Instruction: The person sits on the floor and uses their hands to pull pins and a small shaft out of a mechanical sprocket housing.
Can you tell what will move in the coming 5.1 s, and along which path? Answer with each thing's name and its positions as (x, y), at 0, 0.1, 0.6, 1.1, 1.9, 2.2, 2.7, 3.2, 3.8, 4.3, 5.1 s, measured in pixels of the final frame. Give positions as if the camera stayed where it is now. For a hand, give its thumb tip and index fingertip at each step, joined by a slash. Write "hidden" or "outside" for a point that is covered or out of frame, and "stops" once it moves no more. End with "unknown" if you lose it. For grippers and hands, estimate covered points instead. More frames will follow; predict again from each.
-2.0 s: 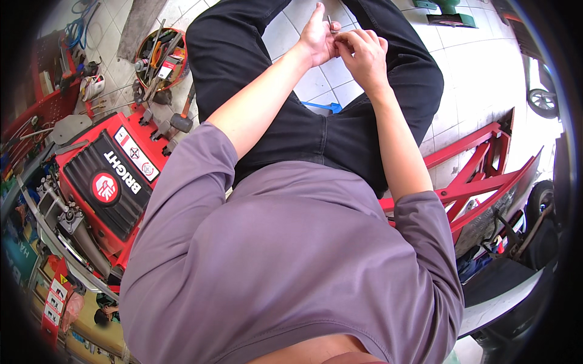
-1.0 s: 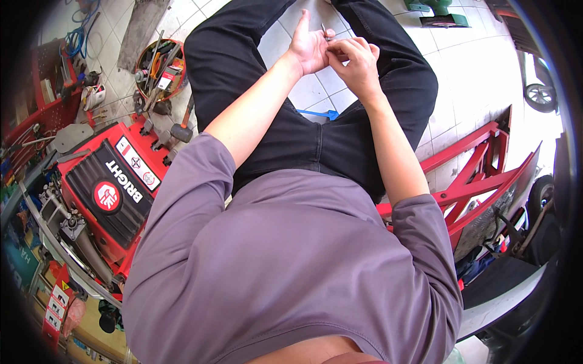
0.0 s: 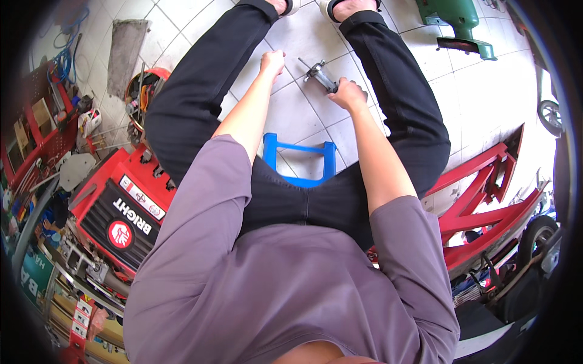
metal sprocket hub with shaft: (322, 79) (320, 77) (321, 82) (320, 85) (320, 87) (320, 88) (318, 87) (318, 87) (317, 86) (316, 42) (236, 345)
left hand: (281, 53)/(285, 57) (279, 51)/(281, 51) (295, 43)/(296, 35) (293, 44)/(295, 35) (315, 41)/(321, 24) (310, 39)/(308, 30) (301, 44)/(297, 35) (301, 43)/(281, 28) (292, 47)/(287, 31) (281, 44)/(297, 15) unknown
right hand: (329, 96)/(341, 86) (321, 93)/(333, 80) (326, 94)/(331, 86) (317, 97)/(331, 93) (319, 99)/(331, 96) (319, 99)/(330, 96) (319, 99)/(330, 95) (319, 99)/(330, 95) (320, 98)/(330, 95) (300, 64)/(324, 52) outside/(423, 232)

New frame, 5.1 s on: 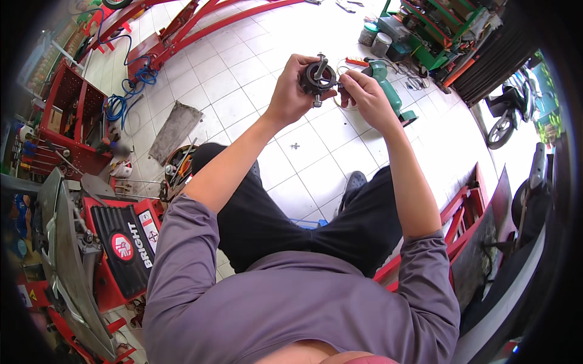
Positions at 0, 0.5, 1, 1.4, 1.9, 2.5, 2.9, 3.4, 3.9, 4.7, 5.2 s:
metal sprocket hub with shaft: (318, 79) (314, 89) (321, 90) (320, 90) (321, 91) stops
steel bolt with nut: (339, 84) (329, 93) (336, 92) (334, 93) (336, 94) stops
left hand: (335, 94)/(319, 65) (322, 97)/(312, 78) (331, 100)/(322, 79) (329, 99)/(320, 78) (329, 99)/(322, 79) (330, 100)/(322, 80) stops
right hand: (341, 75)/(338, 92) (329, 89)/(327, 97) (335, 93)/(334, 91) (334, 95)/(333, 92) (334, 96)/(333, 93) (336, 90)/(334, 91) (336, 93)/(334, 94) (335, 92)/(333, 94) (336, 90)/(334, 96) (336, 92)/(336, 92) (337, 95)/(333, 98)

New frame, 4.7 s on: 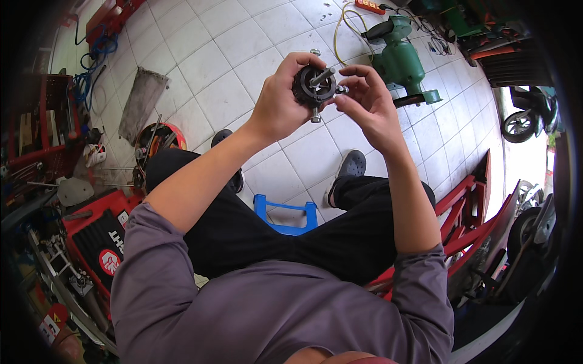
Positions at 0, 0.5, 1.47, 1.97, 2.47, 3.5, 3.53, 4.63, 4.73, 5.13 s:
right hand: (341, 86)/(341, 82) (342, 90)/(335, 88) (346, 89)/(339, 95) (344, 93)/(346, 88) (345, 89)/(339, 94) (345, 93)/(343, 96) (346, 92)/(342, 95) (344, 90)/(339, 99) (344, 89)/(338, 97) (346, 88)/(338, 89)

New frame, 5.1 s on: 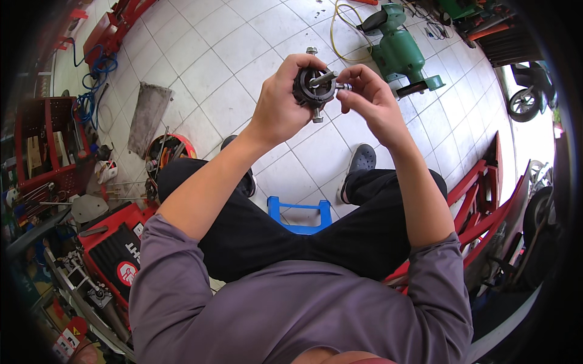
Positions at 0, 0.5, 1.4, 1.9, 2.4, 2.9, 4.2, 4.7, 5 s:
metal sprocket hub with shaft: (314, 86) (315, 86) (318, 86) (324, 87) (325, 88) (325, 90) stops
steel bolt with nut: (343, 86) (340, 87) (346, 79) (351, 85) (353, 86) stops
right hand: (343, 84)/(336, 85) (342, 87)/(341, 88) (347, 80)/(343, 81) (353, 85)/(346, 85) (361, 74)/(351, 96) (358, 79)/(350, 90) (366, 68)/(350, 83) (361, 83)/(349, 84) (357, 76)/(349, 93)

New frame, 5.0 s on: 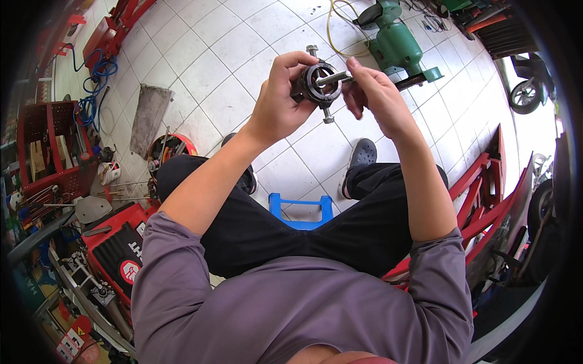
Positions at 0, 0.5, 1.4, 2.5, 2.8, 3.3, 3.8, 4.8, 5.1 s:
metal sprocket hub with shaft: (319, 83) (318, 82) (318, 82) (316, 78) (325, 90) (328, 94) (329, 95) (305, 105) (303, 115)
left hand: (321, 96)/(309, 59) (319, 95)/(308, 57) (321, 92)/(309, 57) (315, 90)/(308, 55) (322, 97)/(326, 73) (317, 101)/(332, 78) (315, 106)/(336, 85) (297, 105)/(312, 96) (298, 112)/(312, 96)
right hand: (347, 66)/(341, 84) (351, 72)/(345, 78) (349, 78)/(341, 74) (346, 74)/(337, 71) (354, 70)/(332, 81) (349, 75)/(326, 85) (347, 77)/(323, 86) (334, 84)/(313, 101) (327, 81)/(312, 100)

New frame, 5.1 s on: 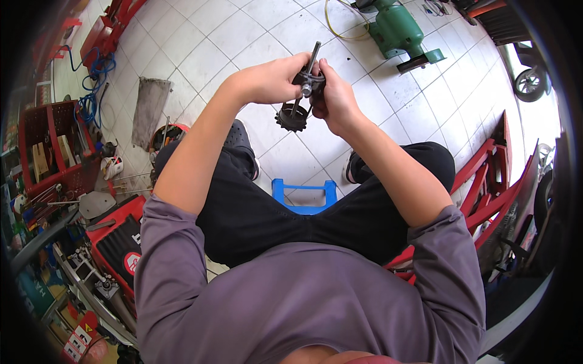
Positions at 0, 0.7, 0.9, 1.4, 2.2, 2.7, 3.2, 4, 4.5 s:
metal sprocket hub with shaft: (302, 96) (276, 91) (273, 118) (282, 128) stops
steel bolt with nut: hidden (349, 39) (351, 38) (358, 38) (320, 60) (315, 55) (318, 63) (310, 62) (310, 64)
left hand: (295, 91)/(310, 75) (273, 94)/(281, 79) (273, 114)/(275, 110) (289, 125)/(289, 123) (309, 63)/(309, 58) (313, 64)/(314, 51) (317, 66)/(316, 57) stops
right hand: (325, 59)/(310, 79) (350, 31)/(334, 32) (344, 25)/(329, 28) (359, 19)/(348, 30) (332, 46)/(317, 46) (327, 42)/(318, 63) (323, 49)/(318, 66) (321, 55)/(322, 71) (321, 58)/(318, 68)

